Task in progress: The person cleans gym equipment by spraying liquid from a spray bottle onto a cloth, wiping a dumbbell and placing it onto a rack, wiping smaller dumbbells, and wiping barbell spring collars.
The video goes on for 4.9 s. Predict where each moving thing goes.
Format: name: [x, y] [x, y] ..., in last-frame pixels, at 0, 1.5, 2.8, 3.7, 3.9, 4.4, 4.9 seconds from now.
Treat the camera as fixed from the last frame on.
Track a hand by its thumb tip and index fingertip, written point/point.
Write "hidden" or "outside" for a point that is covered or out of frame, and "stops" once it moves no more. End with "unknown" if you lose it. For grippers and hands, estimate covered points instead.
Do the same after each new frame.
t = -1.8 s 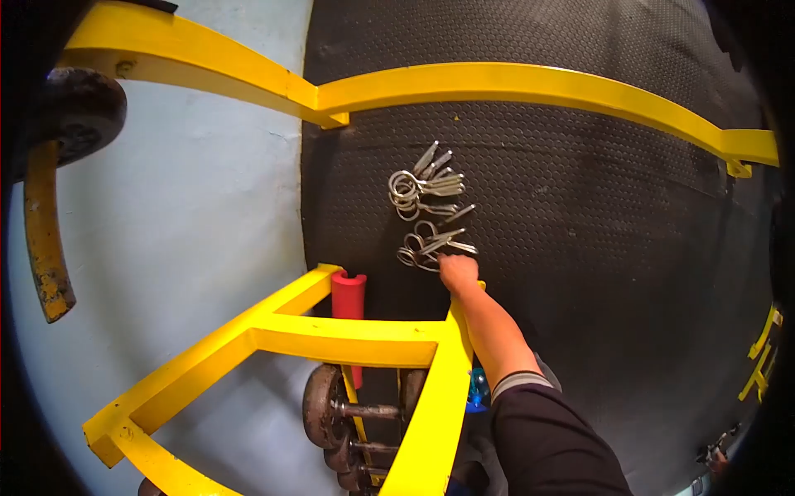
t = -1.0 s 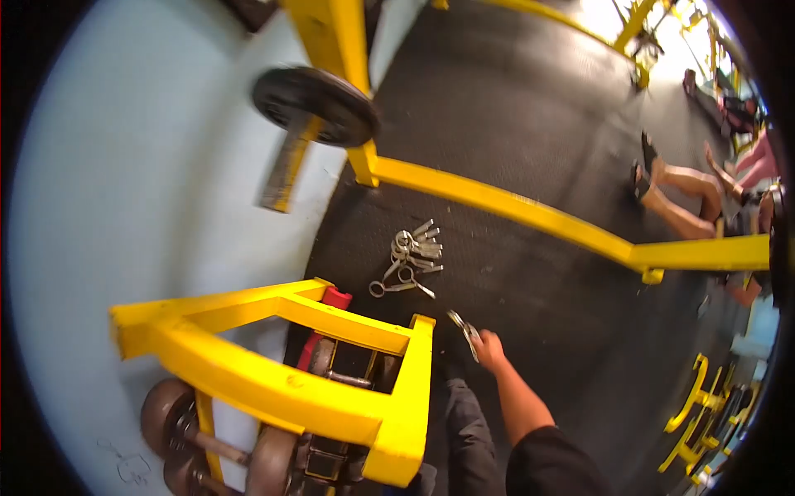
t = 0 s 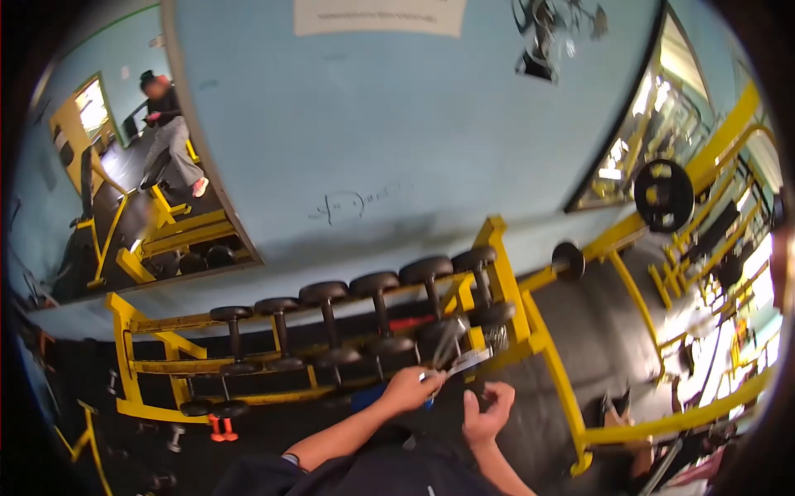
metal spring collar: [452, 355] [519, 400] [490, 379] [494, 406] [491, 399] [490, 400] [491, 415]
blue and grey cloth: [373, 398] [513, 431] [487, 412] [496, 446] [475, 445] [486, 444] [510, 442]
left hand: [445, 377]/[437, 382] [511, 424]/[516, 411] [480, 393]/[489, 381] [503, 401]/[499, 418] [504, 389]/[501, 408] [501, 400]/[499, 418] [511, 408]/[496, 418]
right hand: [465, 396]/[488, 388] [515, 436]/[519, 421] [481, 425]/[497, 406] [484, 452]/[500, 424] [454, 448]/[489, 431] [470, 444]/[498, 438] [490, 449]/[521, 435]

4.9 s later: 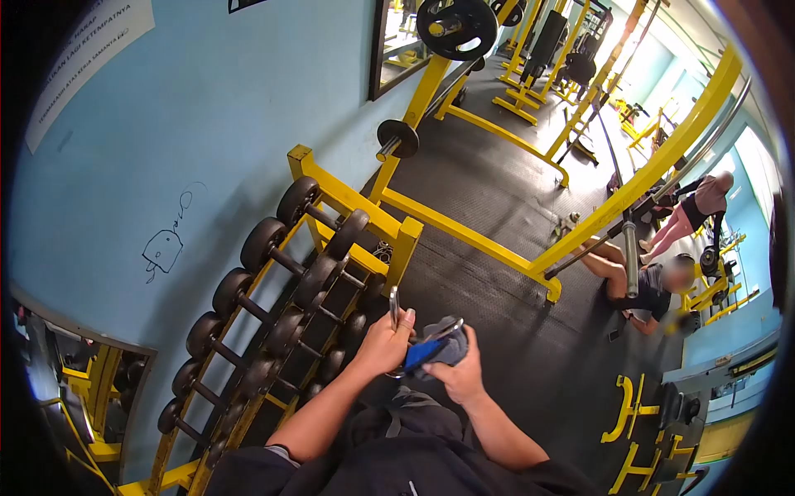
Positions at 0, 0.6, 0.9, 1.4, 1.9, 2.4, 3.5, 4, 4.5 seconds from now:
metal spring collar: [400, 332] [412, 342] [406, 347] [386, 375] [394, 369] [427, 343] [406, 292] [386, 294] [388, 289]
blue and grey cloth: [436, 347] [445, 348] [443, 353] [387, 364] [393, 320] [425, 288] [452, 290] [434, 318] [417, 318]
left hand: [411, 313]/[409, 330] [415, 348]/[406, 363] [404, 358]/[391, 370] [380, 377]/[371, 369] [397, 351]/[402, 356] [416, 328]/[419, 333] [405, 291]/[409, 307] [393, 297]/[396, 302] [405, 291]/[417, 285]
right hand: [426, 365]/[446, 329] [439, 357]/[451, 337] [451, 366]/[461, 338] [399, 370]/[388, 356] [397, 332]/[391, 308] [429, 298]/[425, 275] [453, 303]/[449, 267] [430, 328]/[431, 307] [421, 345]/[413, 314]

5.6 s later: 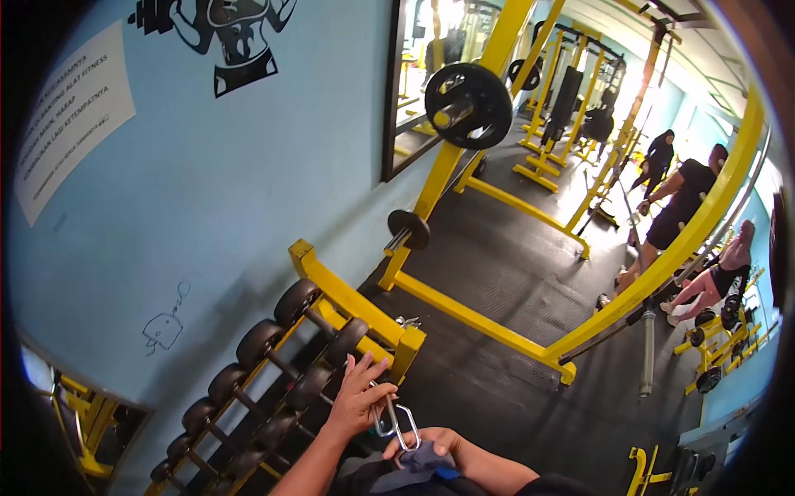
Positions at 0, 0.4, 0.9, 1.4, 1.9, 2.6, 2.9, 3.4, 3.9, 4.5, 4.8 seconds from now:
metal spring collar: [394, 422] [396, 356] [453, 145] [438, 135] [456, 124] [462, 127] stops
metal spring collar: hidden hidden hidden hidden hidden hidden hidden [402, 329] [410, 332] [437, 317] [457, 304]
blue and grey cloth: [422, 465] [392, 426] [432, 203] [430, 184] [439, 174] [450, 387] [439, 382] [410, 348] [416, 349] [451, 340] [480, 352]
left hand: [391, 397]/[393, 387] [411, 337]/[423, 325] [331, 308]/[306, 280] [302, 352]/[278, 338] [304, 365]/[285, 354] [412, 319]/[413, 309] [430, 318]/[431, 310] [429, 312]/[415, 308] [431, 285]/[425, 289] [447, 305]/[427, 299] [471, 310]/[455, 307]
right hand: [437, 452]/[386, 457] [395, 395]/[382, 390] [444, 173]/[446, 172] [440, 160]/[445, 157] [451, 150]/[463, 149] [450, 382]/[452, 379] [428, 375]/[432, 367] [412, 337]/[412, 338] [419, 340]/[417, 341] [454, 332]/[451, 335] [476, 338]/[472, 339]

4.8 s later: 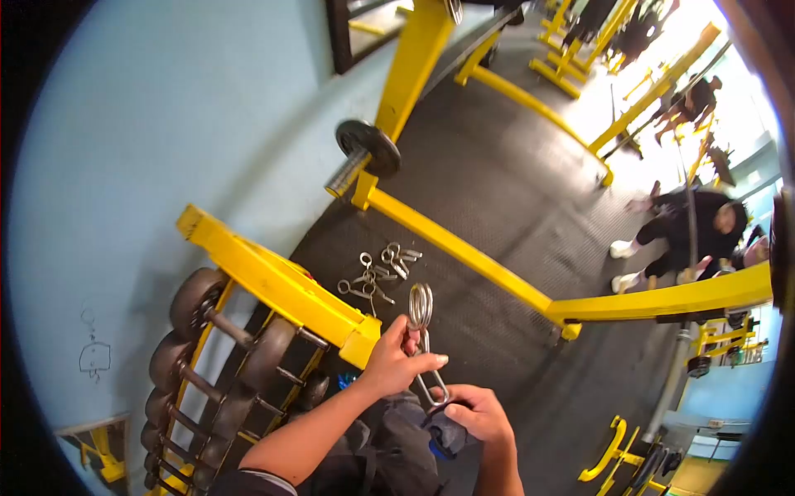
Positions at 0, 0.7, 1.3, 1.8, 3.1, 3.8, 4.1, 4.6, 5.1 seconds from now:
metal spring collar: [422, 335] outside outside outside outside outside outside outside outside
blue and grey cloth: [446, 433] outside outside outside outside outside outside outside outside
left hand: [444, 359]/[417, 343] outside outside [274, 491]/outside outside outside outside outside outside
right hand: [446, 405]/[439, 402] outside outside outside outside outside outside outside outside

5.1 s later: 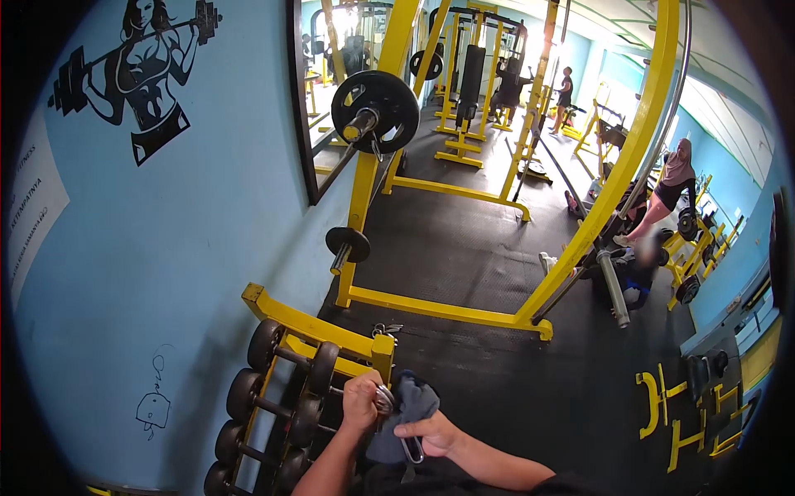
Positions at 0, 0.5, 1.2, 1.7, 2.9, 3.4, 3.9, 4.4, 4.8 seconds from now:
metal spring collar: [395, 415] [371, 402] [346, 389] [378, 397] [381, 403] [400, 413] [411, 418] [384, 319] [385, 186]
blue and grey cloth: [407, 415] [405, 429] [431, 418] [391, 391] [421, 405] [426, 422] [473, 396] [407, 368] [398, 239]
left hand: [373, 387]/[381, 396] [344, 365]/[355, 385] [307, 335]/[327, 362] [388, 382]/[375, 371] [367, 367]/[373, 369] [379, 371]/[374, 382] [427, 381]/[413, 378] [405, 284]/[402, 293] [356, 211]/[351, 200]
right hand: [398, 436]/[389, 406] [393, 450]/[389, 423] [419, 437]/[427, 407] [389, 401]/[388, 380] [427, 420]/[419, 396] [424, 433]/[422, 413] [492, 405]/[489, 392] [407, 378]/[383, 369] [382, 227]/[387, 226]

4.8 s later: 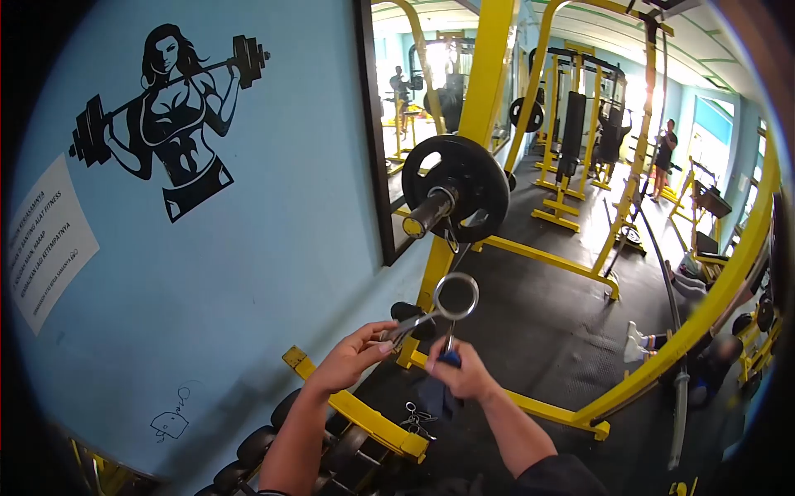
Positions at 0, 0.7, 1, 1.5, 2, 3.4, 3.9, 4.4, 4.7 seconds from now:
metal spring collar: [441, 312] [412, 243] [430, 230] [438, 221] [424, 232] stops
metal spring collar: hidden [423, 419] [423, 419] [423, 419] [423, 419] hidden [452, 409] outside [445, 484]
blue and grey cloth: [441, 384] [419, 300] [430, 274] [442, 282] [476, 473] hidden [461, 436] outside outside
left hand: [392, 349]/[395, 323] [395, 305]/[376, 257] [416, 296]/[406, 246] [436, 283]/[443, 229] [438, 357]/[439, 315] unknown
right hand: [426, 366]/[433, 364] [410, 282]/[419, 274] [423, 260]/[431, 252] [436, 267]/[450, 255] [477, 458]/[483, 455] unknown

